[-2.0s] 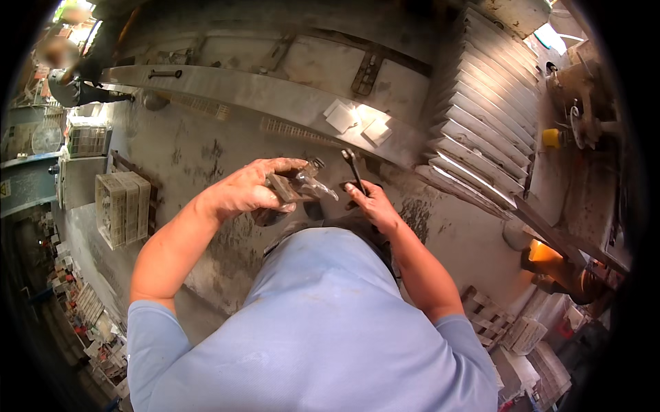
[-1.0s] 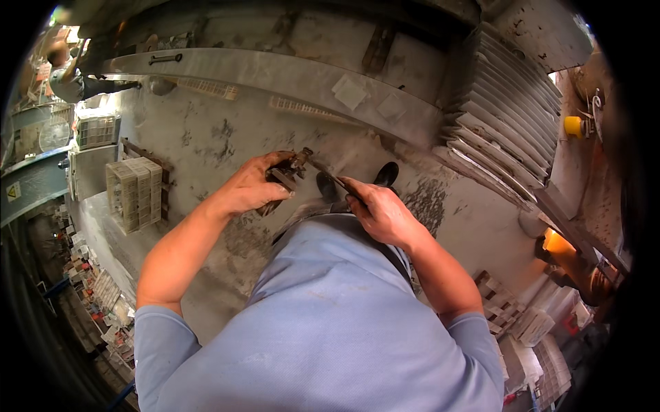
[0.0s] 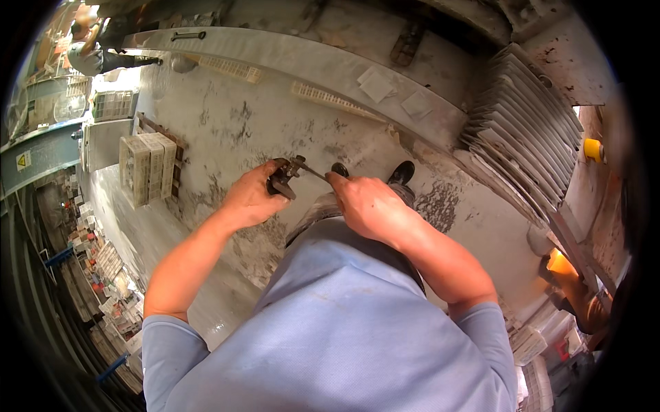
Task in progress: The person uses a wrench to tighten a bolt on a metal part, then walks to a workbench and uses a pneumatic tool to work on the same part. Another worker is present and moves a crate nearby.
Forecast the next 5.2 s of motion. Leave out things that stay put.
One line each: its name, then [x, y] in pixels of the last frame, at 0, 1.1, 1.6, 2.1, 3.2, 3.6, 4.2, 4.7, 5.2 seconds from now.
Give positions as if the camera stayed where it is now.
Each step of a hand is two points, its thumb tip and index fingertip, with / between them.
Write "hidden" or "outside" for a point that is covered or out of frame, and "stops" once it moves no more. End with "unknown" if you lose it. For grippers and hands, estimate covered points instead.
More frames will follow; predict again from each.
metal bracket with cylindrical hub: [280, 182] [267, 182] [193, 176] [143, 169] [86, 146] [101, 154] [112, 150] [131, 145] [142, 150]
dark combination wrench: [321, 177] [297, 176] [206, 163] [139, 146] [89, 128] [85, 131] [91, 132] [121, 130] [130, 135]
silver wrench: hidden hidden hidden hidden [88, 135] [105, 138] hidden hidden hidden
short metal bolt: [298, 162] hidden hidden hidden [90, 133] [102, 137] hidden hidden hidden
left hand: [281, 197]/[285, 163] [276, 202]/[269, 164] [199, 184]/[192, 163] [141, 169]/[144, 160] [83, 160]/[90, 147] [102, 142]/[101, 147] [114, 141]/[117, 140] [132, 135]/[133, 140] [142, 143]/[144, 143]
right hand: [347, 199]/[339, 183] [305, 189]/[303, 175] [208, 170]/[209, 158] [138, 148]/[142, 146] [85, 128]/[92, 131] [83, 130]/[88, 131] [90, 130]/[94, 127] [119, 128]/[123, 125] [128, 134]/[132, 132]

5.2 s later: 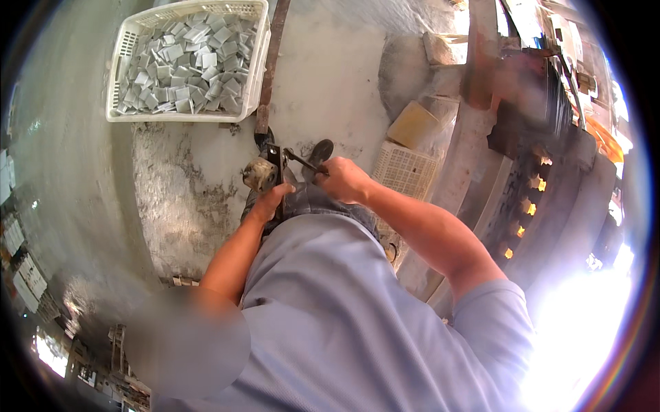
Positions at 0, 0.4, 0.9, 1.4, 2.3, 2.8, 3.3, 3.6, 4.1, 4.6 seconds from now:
metal bracket with cylindrical hub: [266, 172] [231, 163] [224, 165] [257, 181] [353, 192] [298, 146] [321, 160] [285, 163] [222, 146] [224, 151]
dark combination wrench: [308, 165] [284, 161] [298, 154] [332, 167] [435, 163] [442, 188] [406, 125] [409, 130] [333, 165] [326, 136]
silver wrench: hidden [254, 161] [253, 146] [293, 172] [374, 215] [367, 199] [357, 178] [324, 167] [270, 149] [273, 154]
short metal bolt: hidden hidden [257, 117] [299, 133] [411, 204] [407, 157] [377, 136] [373, 180] [295, 116] [304, 110]
left hand: [287, 187]/[287, 186] [264, 170]/[262, 170] [271, 165]/[267, 167] [315, 188]/[307, 188] [365, 244]/[366, 229] [349, 168]/[338, 168] [356, 212]/[346, 202] [325, 206]/[315, 200] [282, 172]/[276, 172] [286, 201]/[277, 185]
right hand: [317, 180]/[317, 179] [298, 177]/[298, 168] [319, 182]/[315, 164] [343, 185]/[339, 163] [436, 109]/[450, 106] [463, 214]/[467, 211] [402, 133]/[396, 108] [429, 109]/[431, 97] [333, 188]/[331, 168] [317, 159]/[318, 139]

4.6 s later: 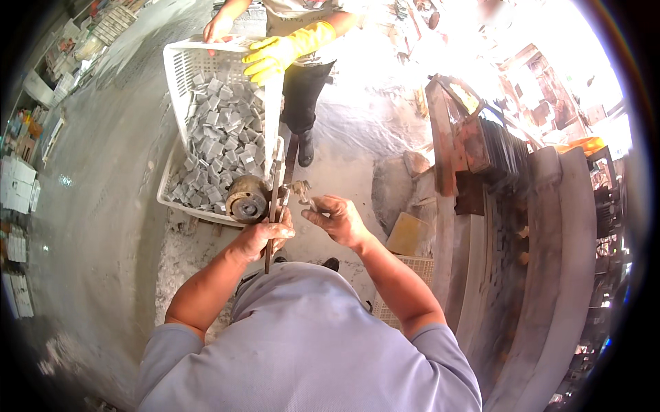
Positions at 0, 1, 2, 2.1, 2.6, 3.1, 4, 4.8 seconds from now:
metal bracket with cylindrical hub: [257, 201] [244, 194] [243, 161] [244, 159] [232, 166] [235, 167] [217, 173] [208, 212]
dark combination wrench: [310, 202] [300, 173] [296, 123] [292, 121] [278, 120] [296, 99] [298, 154] [279, 142]
silver wrench: [282, 206] hidden hidden hidden hidden hidden [241, 170] [229, 203]
short metal bolt: [298, 187] [280, 175] [278, 133] [275, 132] [262, 127] hidden hidden [264, 169]
left hand: [287, 233]/[283, 227] [274, 219]/[268, 219] [274, 177]/[271, 177] [276, 176]/[273, 174] [269, 173]/[264, 173] [269, 179]/[265, 176] [257, 182]/[251, 182] [248, 209]/[237, 207]
right hand: [306, 215]/[306, 205] [281, 169]/[282, 182] [282, 135]/[278, 132] [279, 127]/[278, 132] [272, 131]/[263, 123] [282, 122]/[279, 117] [306, 182]/[300, 192] [288, 164]/[260, 165]

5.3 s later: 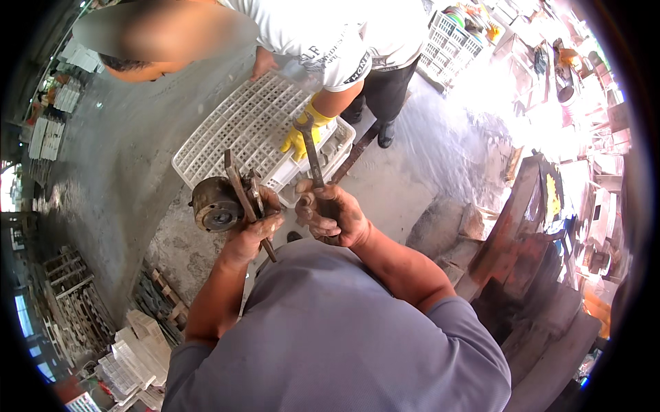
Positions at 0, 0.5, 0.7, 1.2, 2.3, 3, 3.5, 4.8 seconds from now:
metal bracket with cylindrical hub: [226, 204] [228, 197] [232, 197] [232, 197] [279, 176] [227, 164] [212, 171] [210, 185]
dark combination wrench: [317, 173] [318, 170] [331, 168] [368, 163] [402, 173] [332, 186] [322, 173] [261, 125]
silver wrench: [259, 203] [263, 199] [266, 200] [262, 200] [306, 189] [247, 196] [242, 185] [231, 215]
short metal bolt: [306, 202] [307, 186] [315, 187] [334, 188] [373, 196] hidden hidden hidden
left hand: [276, 219]/[271, 202] [284, 216]/[277, 200] [285, 215]/[280, 199] [281, 216]/[275, 201] [316, 213]/[312, 199] [243, 223]/[249, 207] [252, 208]/[247, 193] [205, 231]/[226, 225]
right hand: [321, 189]/[298, 188] [322, 179]/[305, 188] [328, 178]/[310, 185] [327, 200]/[332, 183] [379, 195]/[375, 193] [313, 223]/[307, 215] [309, 210]/[305, 211] [242, 185]/[231, 164]

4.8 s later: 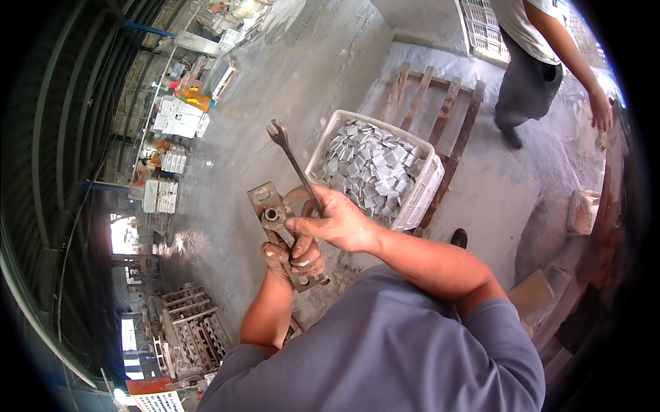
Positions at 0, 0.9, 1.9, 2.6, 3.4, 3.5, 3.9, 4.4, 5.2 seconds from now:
metal bracket with cylindrical hub: [274, 225] [273, 218] [274, 221] [334, 217] [314, 230] [317, 231] [321, 194] [337, 179] [496, 116]
dark combination wrench: [300, 173] [302, 176] [349, 183] [366, 164] [401, 201] [404, 198] [396, 193] [397, 223] [548, 209]
silver wrench: [294, 246] [287, 245] [297, 241] hidden hidden hidden [351, 206] [368, 209] [519, 176]
left hand: [272, 259]/[291, 254] [266, 248]/[287, 255] [297, 257]/[300, 248] [351, 235]/[341, 219] [298, 217]/[293, 216] [314, 226]/[307, 217] [356, 212]/[358, 200] [362, 177]/[369, 176] [517, 149]/[517, 150]
right hand: [291, 222]/[285, 207] [291, 219]/[284, 208] [344, 219]/[341, 214] [355, 195]/[353, 188] [402, 230]/[399, 224] [399, 226]/[395, 223] [384, 225]/[381, 217] [382, 234]/[386, 224] [529, 228]/[520, 237]

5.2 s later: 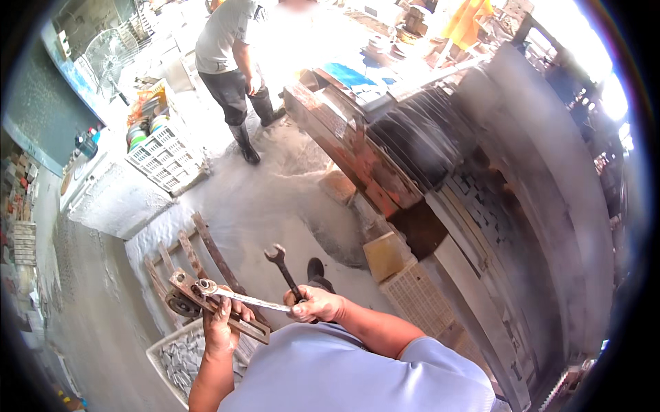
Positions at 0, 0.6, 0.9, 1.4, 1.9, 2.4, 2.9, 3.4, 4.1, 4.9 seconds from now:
metal bracket with cylindrical hub: [196, 301] [199, 198] [229, 152] [231, 134] [206, 136] [261, 139] [283, 119] [262, 140] [302, 140] [325, 183]
dark combination wrench: [290, 281] [324, 162] [294, 117] [324, 143] [441, 189] [441, 183] [435, 153] [419, 175] [395, 195] [346, 303]
silver wrench: [251, 301] [302, 140] [272, 114] [301, 135] [408, 165] [417, 163] [416, 152] [399, 159] hidden hidden
left hand: [226, 302]/[230, 293] [221, 197]/[217, 192] [238, 168]/[239, 152] [232, 145]/[241, 144] [216, 158]/[217, 150] [257, 162]/[269, 152] [287, 148]/[292, 141] [273, 170]/[275, 158] [304, 152]/[313, 151] [311, 213]/[322, 206]
right hand: [293, 313]/[301, 315] [305, 167]/[315, 173] [272, 131]/[282, 136] [293, 146]/[300, 159] [405, 188]/[406, 198] [427, 177]/[433, 187] [438, 168]/[448, 169] [426, 183]/[433, 181] [399, 194]/[396, 197] [328, 298]/[324, 305]

